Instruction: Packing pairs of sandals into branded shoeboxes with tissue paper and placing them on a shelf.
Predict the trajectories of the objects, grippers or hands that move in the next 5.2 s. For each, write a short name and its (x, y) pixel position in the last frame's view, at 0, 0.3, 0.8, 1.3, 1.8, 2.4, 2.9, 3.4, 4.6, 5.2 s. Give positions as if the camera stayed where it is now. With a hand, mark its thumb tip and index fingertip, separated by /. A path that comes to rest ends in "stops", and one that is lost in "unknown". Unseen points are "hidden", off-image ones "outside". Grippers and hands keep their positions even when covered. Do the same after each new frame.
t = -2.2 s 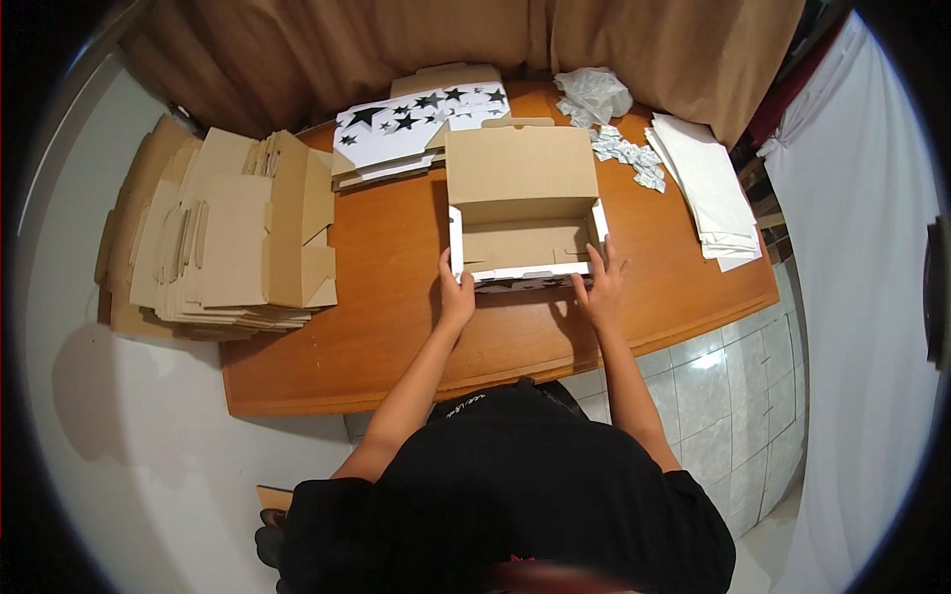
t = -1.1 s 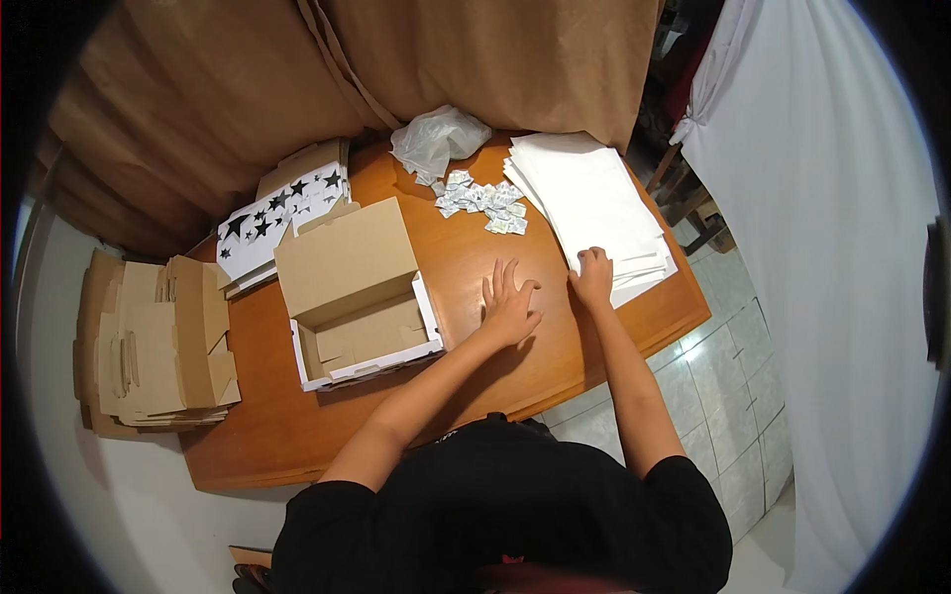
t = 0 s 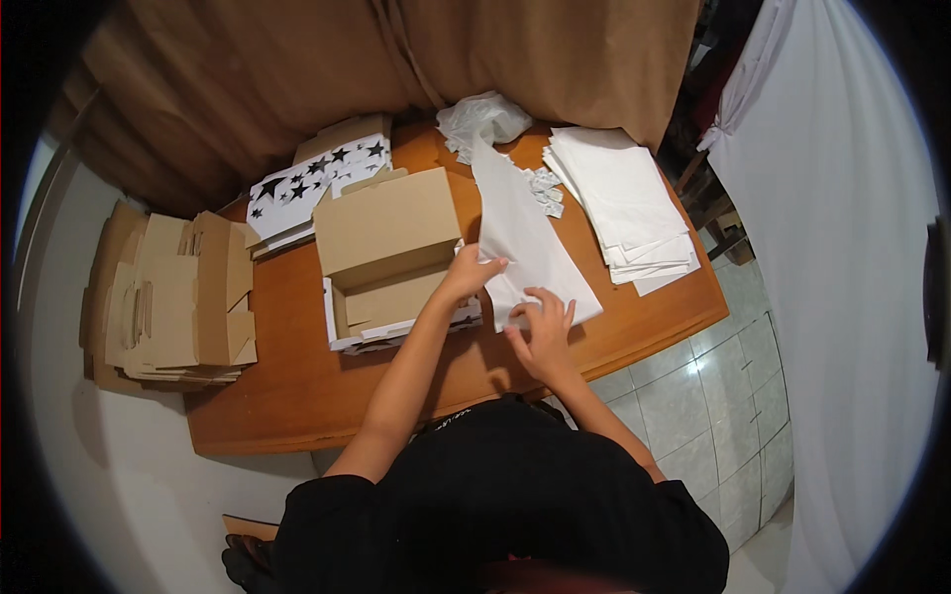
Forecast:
star-patterned cardboard shoebox: (397, 275) (397, 275) (397, 275) (397, 275) (397, 275) (394, 275) (394, 280) (393, 302) (386, 332) (386, 332)
white tissue paper sheet: (523, 245) (421, 230) (387, 274) (402, 268) (399, 264) (395, 261) (391, 265) (386, 286) (369, 291) (369, 291)
left hand: (505, 262)/(503, 260) (398, 262)/(397, 259) (365, 301)/(335, 275) (378, 303)/(358, 274) (425, 313)/(426, 304) (418, 348)/(413, 332) (402, 353)/(406, 324) (400, 342)/(395, 348) (354, 520)/(351, 518) outside
right hand: (507, 328)/(518, 316) (480, 316)/(489, 302) (416, 266)/(418, 245) (412, 259)/(409, 228) (414, 256)/(408, 222) (417, 257)/(408, 225) (406, 319)/(411, 298) (423, 336)/(436, 333) (359, 464)/(345, 458) (337, 593)/(324, 590)

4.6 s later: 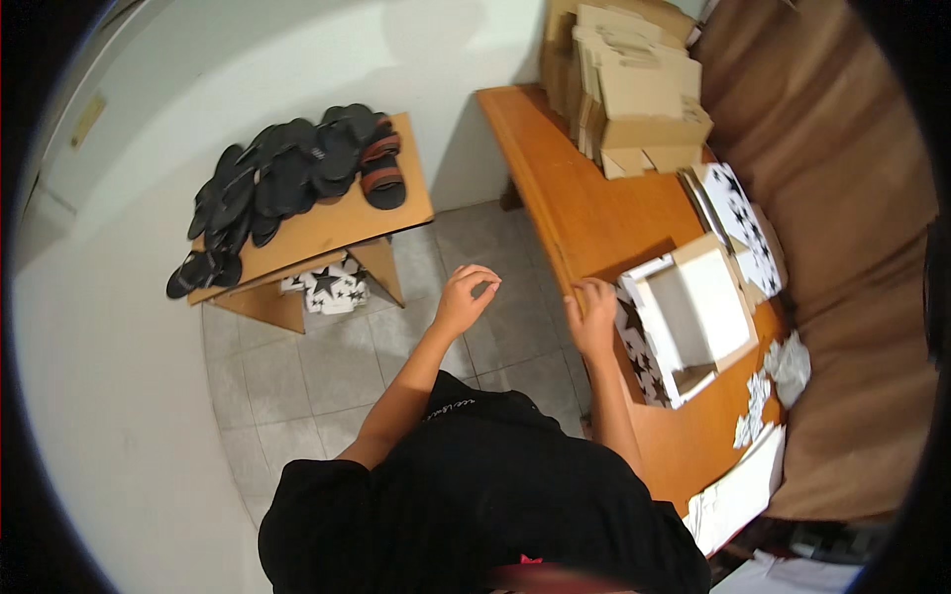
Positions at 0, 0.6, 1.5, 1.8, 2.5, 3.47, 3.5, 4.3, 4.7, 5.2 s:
black flip-flop sandal: (293, 175) (293, 175) (291, 167) (293, 164) (275, 152) (669, 307) (677, 317) (675, 337) stops
black flip-flop sandal: (269, 181) (269, 181) (269, 169) (269, 167) (244, 159) (620, 203) (626, 203) (693, 254) (694, 264) (692, 270)
left hand: (494, 286)/(494, 283) (313, 243)/(314, 241) (296, 207)/(290, 212) (296, 201)/(292, 204) (262, 201)/(261, 197) (557, 204)/(563, 219) (564, 201)/(569, 216) (648, 243)/(647, 252) (648, 249)/(649, 258) (648, 252)/(648, 261)
right hand: (571, 300)/(577, 286) (357, 245)/(357, 229) (344, 193)/(363, 166) (346, 195)/(363, 168) (353, 162)/(366, 148) (717, 342)/(724, 344) (724, 358)/(731, 362) (683, 379)/(709, 394) (670, 381)/(700, 399) (667, 376)/(699, 395)

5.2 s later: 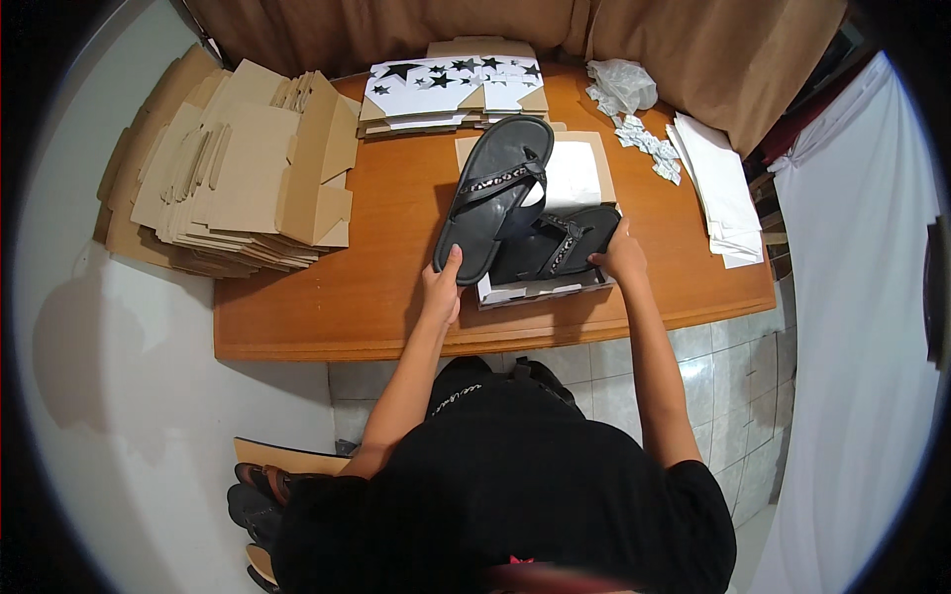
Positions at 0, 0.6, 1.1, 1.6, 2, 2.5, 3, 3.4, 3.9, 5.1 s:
black flip-flop sandal: (495, 198) (488, 199) (483, 199) (445, 197) (414, 231) (429, 235) (424, 251) (424, 251) (424, 251) (400, 223)
left hand: (455, 246)/(462, 241) (453, 249)/(458, 242) (454, 250)/(456, 244) (420, 251)/(421, 246) (401, 276)/(397, 278) (448, 251)/(424, 245) (560, 250)/(552, 250) (556, 267)/(547, 261) (554, 265)/(543, 262) (404, 229)/(371, 226)
right hand: (592, 258)/(624, 227) (592, 268)/(609, 230) (583, 274)/(578, 242) (590, 278)/(583, 277) (606, 233)/(604, 222) (607, 257)/(622, 220) (618, 250)/(618, 223) (620, 242)/(618, 231) (609, 246)/(617, 224) (603, 229)/(627, 203)

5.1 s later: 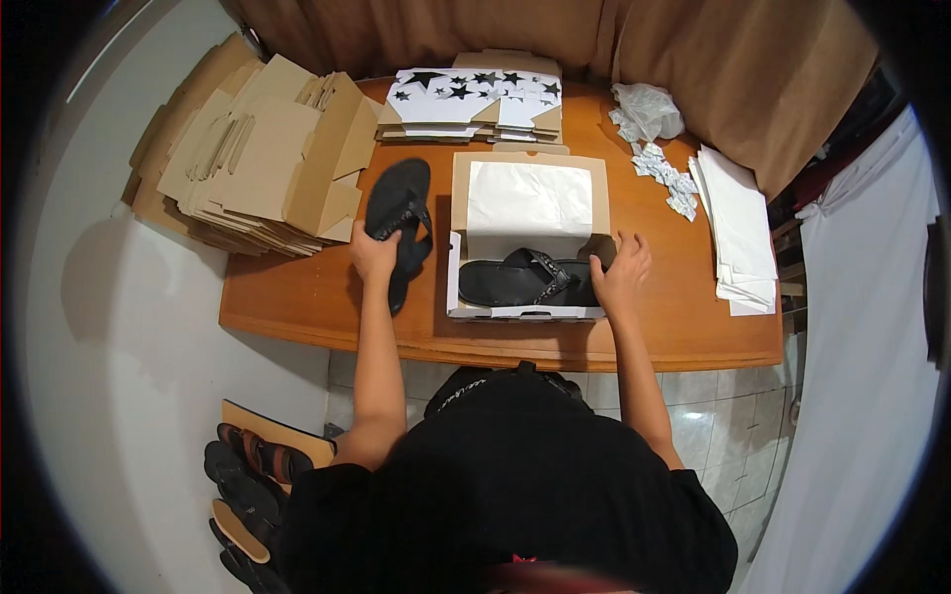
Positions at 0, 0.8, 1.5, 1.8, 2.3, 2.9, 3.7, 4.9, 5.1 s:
star-patterned cardboard shoebox: (530, 247) (532, 251) (533, 250) (532, 251) (530, 250) (530, 250) (577, 220) stops
white tissue paper sheet: (528, 221) (528, 221) (528, 221) (528, 221) (528, 221) (528, 221) (528, 221) (612, 170) (600, 174)
black flip-flop sandal: (398, 227) (542, 224) (536, 272) (534, 273) (532, 273) (534, 276) (574, 248) (583, 243) (583, 243)
small white silica gel packet: hidden hidden hidden hidden hidden hidden (673, 209) (549, 250) (549, 250)
left hand: (399, 233)/(370, 227) (497, 249)/(498, 248) (459, 293)/(443, 242) (457, 291)/(443, 241) (504, 283)/(502, 257) (554, 327)/(558, 308) (605, 288)/(602, 288) (535, 221)/(532, 215) (525, 191)/(514, 175)
right hand: (597, 258)/(624, 232) (616, 238)/(605, 223) (583, 245)/(571, 244) (581, 250)/(571, 247) (554, 279)/(563, 251) (610, 257)/(616, 234) (662, 219)/(668, 208) (618, 178)/(632, 160) (608, 175)/(628, 166)

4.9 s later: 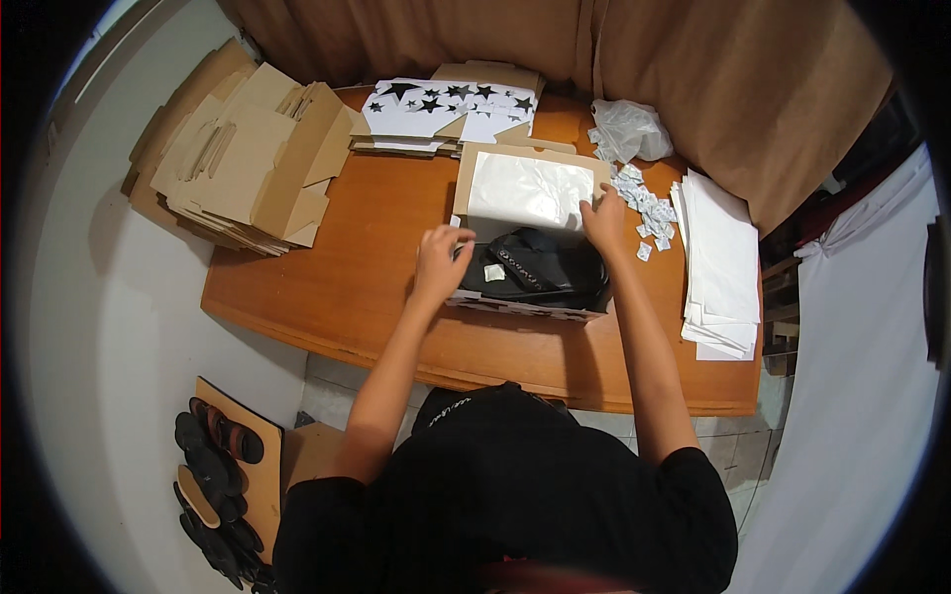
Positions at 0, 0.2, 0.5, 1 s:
white tissue paper sheet: (529, 198) (523, 200) (522, 197) (522, 266)
left hand: (472, 245)/(472, 238) (474, 212)/(466, 194) (478, 211)/(455, 180) (449, 277)/(475, 274)
right hand: (579, 202)/(598, 183) (572, 198)/(598, 189) (572, 222)/(572, 214) (589, 285)/(575, 285)

